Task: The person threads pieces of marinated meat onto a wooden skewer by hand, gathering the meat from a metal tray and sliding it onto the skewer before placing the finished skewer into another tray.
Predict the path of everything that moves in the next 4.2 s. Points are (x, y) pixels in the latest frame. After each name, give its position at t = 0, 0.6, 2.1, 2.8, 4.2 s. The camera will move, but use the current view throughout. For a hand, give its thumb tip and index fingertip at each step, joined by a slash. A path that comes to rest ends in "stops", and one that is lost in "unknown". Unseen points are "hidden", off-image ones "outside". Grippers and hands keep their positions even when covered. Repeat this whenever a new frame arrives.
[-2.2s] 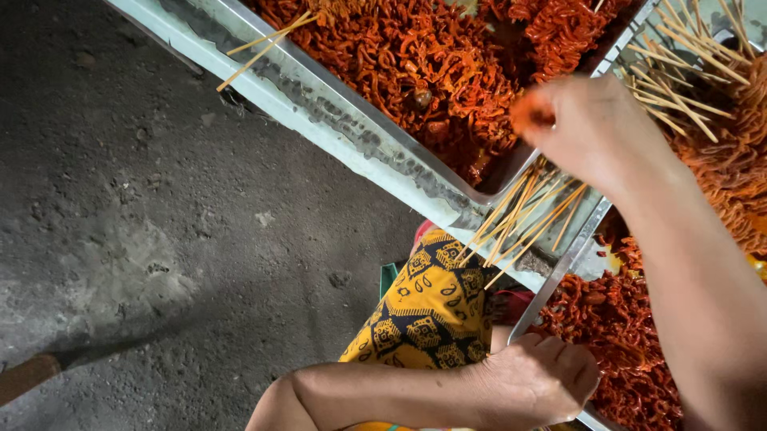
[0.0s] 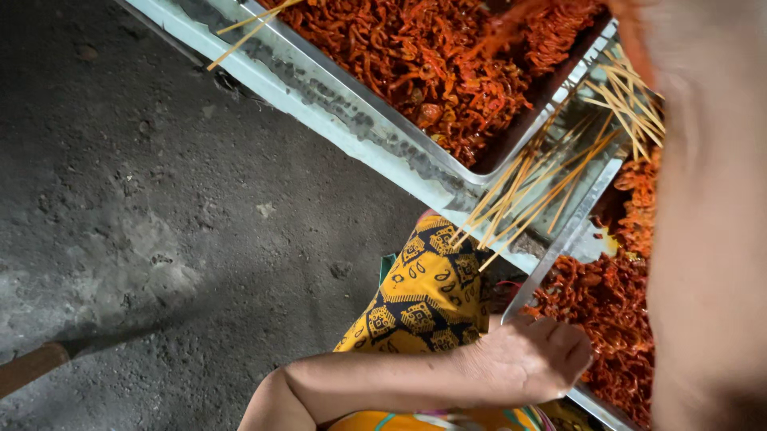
wooden skewer with marinated meat: hidden (596, 283) (614, 318) (614, 320) (611, 295)
strip of marinated meat: (509, 26) (722, 273) (655, 344) (654, 333) hidden
left hand: (565, 359)/(569, 345) (521, 300)/(535, 296) (563, 312)/(566, 304) (564, 314)/(569, 308) (558, 297)/(560, 289)
right hand: outside outside/(763, 239) (684, 347)/(690, 338) (684, 338)/(679, 327) (716, 362)/(723, 353)

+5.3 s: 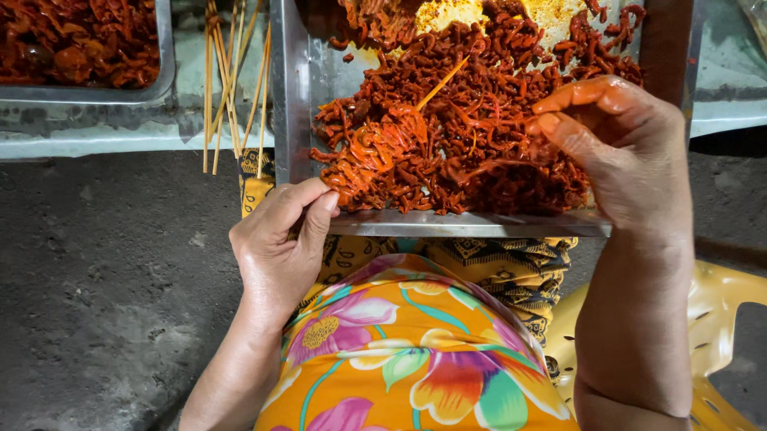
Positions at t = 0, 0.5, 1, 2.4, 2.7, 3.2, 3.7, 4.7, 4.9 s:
tangle of marinated meat strips: (527, 144) (559, 132) (557, 87) (575, 144) (575, 147) hidden hidden hidden hidden
right hand: (547, 125)/(549, 113) (597, 114)/(605, 88) (586, 126)/(606, 59) (624, 123)/(636, 101) (592, 115)/(589, 91) (507, 158)/(513, 147) (545, 124)/(563, 89) (532, 163)/(543, 139) (513, 163)/(525, 145)

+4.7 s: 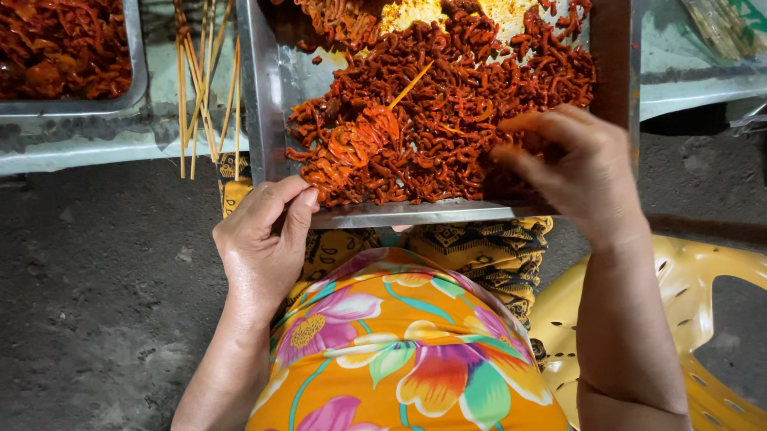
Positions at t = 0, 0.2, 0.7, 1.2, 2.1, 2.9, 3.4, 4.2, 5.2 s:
wooden skewer with marinated meat: (363, 135) (364, 136) (365, 136) (365, 137) (362, 139) (386, 158) (389, 164) (383, 159) (384, 158)
strip of marinated meat: hidden hidden hidden hidden (469, 127) (469, 103) (459, 103) (460, 107) (448, 96)
left hand: (316, 189)/(307, 184) (314, 189)/(308, 185) (317, 191)/(309, 184) (315, 189)/(308, 183) (315, 193)/(305, 186) (333, 207)/(326, 198) (336, 211)/(327, 204) (330, 208)/(320, 202) (323, 205)/(313, 200)
right hand: (503, 148)/(512, 125) (486, 150)/(495, 132) (541, 104)/(539, 103) (490, 144)/(493, 124) (493, 123)/(495, 110) (496, 114)/(499, 88) (486, 121)/(488, 96) (484, 120)/(489, 96) (480, 108)/(481, 86)

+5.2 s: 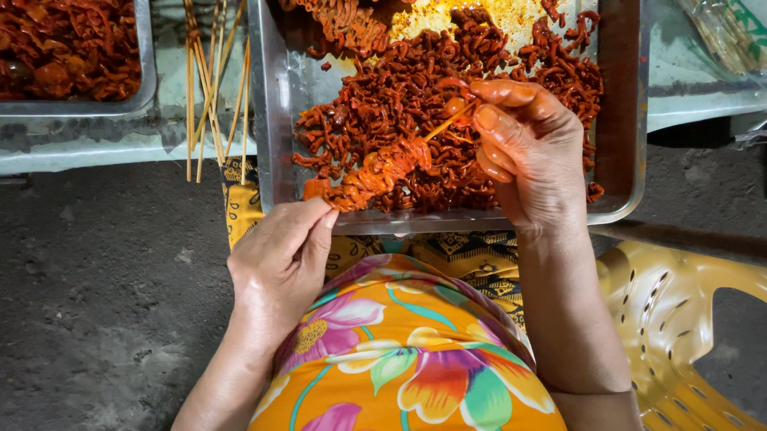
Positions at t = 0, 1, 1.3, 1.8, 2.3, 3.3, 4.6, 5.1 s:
wooden skewer with marinated meat: (393, 163) (385, 166) (390, 163) (392, 163) (394, 167) (399, 168) (400, 158) (385, 140)
strip of marinated meat: (458, 103) (454, 95) (448, 96) (456, 104) (458, 104) (463, 117) (439, 141) hidden
left hand: (331, 208)/(322, 204) (329, 215)/(322, 208) (331, 213)/(323, 205) (334, 212)/(327, 204) (338, 217)/(330, 209) (334, 218)/(329, 214) (342, 199)/(337, 193) (335, 187)/(330, 179)
right hand: (489, 115)/(490, 93) (465, 121)/(473, 101) (472, 130)/(495, 88) (492, 105)/(469, 117) (490, 103)/(486, 86) (490, 112)/(481, 103) (448, 132)/(436, 133) (421, 160)/(425, 143)

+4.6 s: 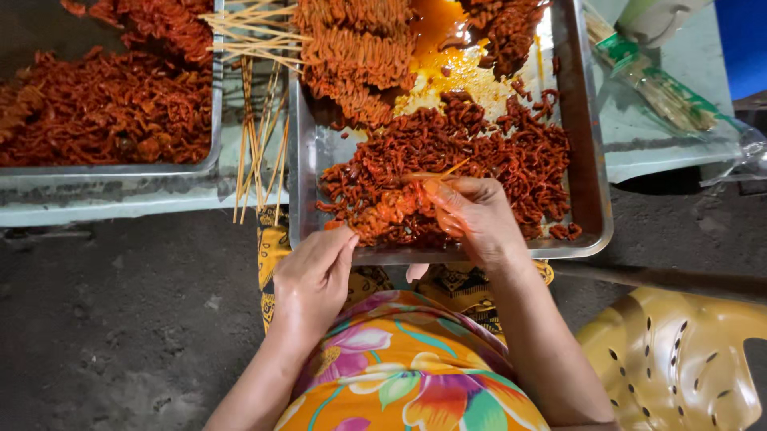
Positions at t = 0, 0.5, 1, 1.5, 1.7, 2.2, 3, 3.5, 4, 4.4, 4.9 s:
wooden skewer with marinated meat: (397, 207) (386, 195) (382, 183) (362, 176) (366, 175) (374, 181) (384, 182) (410, 212) (414, 216) (410, 220) (404, 217)
strip of marinated meat: hidden hidden hidden hidden hidden hidden (497, 173) (477, 173) (474, 180) (476, 185) (464, 182)
left hand: (353, 239)/(349, 234) (348, 232)/(344, 225) (345, 227)/(339, 216) (331, 218)/(327, 210) (334, 219)/(329, 210) (339, 220)/(335, 216) (351, 220)/(346, 213) (355, 251)/(353, 245) (362, 255)/(357, 249) (354, 257)/(351, 249) (348, 258)/(344, 249)
right hand: (435, 188)/(427, 189) (416, 210)/(419, 197) (411, 217)/(405, 194) (430, 200)/(421, 169) (449, 193)/(445, 164) (500, 193)/(494, 162) (527, 175)/(532, 164) (507, 165)/(502, 149) (496, 163)/(493, 155) (492, 171)/(496, 159) (491, 180)/(490, 158)

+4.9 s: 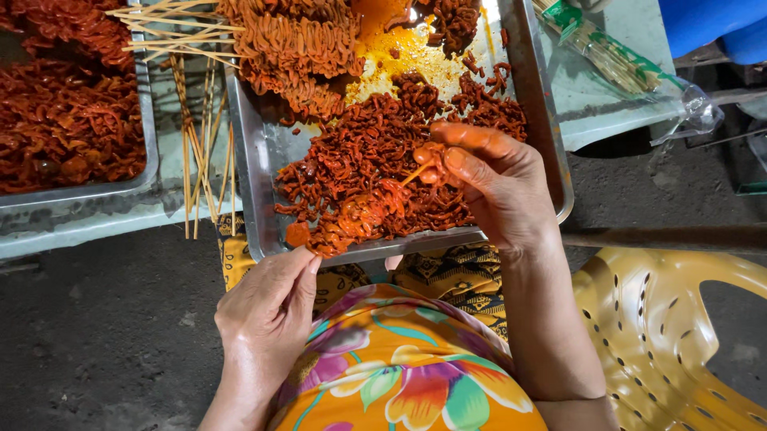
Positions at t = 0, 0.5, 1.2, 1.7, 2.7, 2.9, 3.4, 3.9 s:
right hand: (459, 159)/(455, 135) (458, 158)/(455, 142) (441, 174)/(442, 158) (442, 177)/(448, 139) (453, 158)/(452, 145) (453, 162)/(455, 151) (448, 171)/(446, 153) (461, 178)/(457, 163)

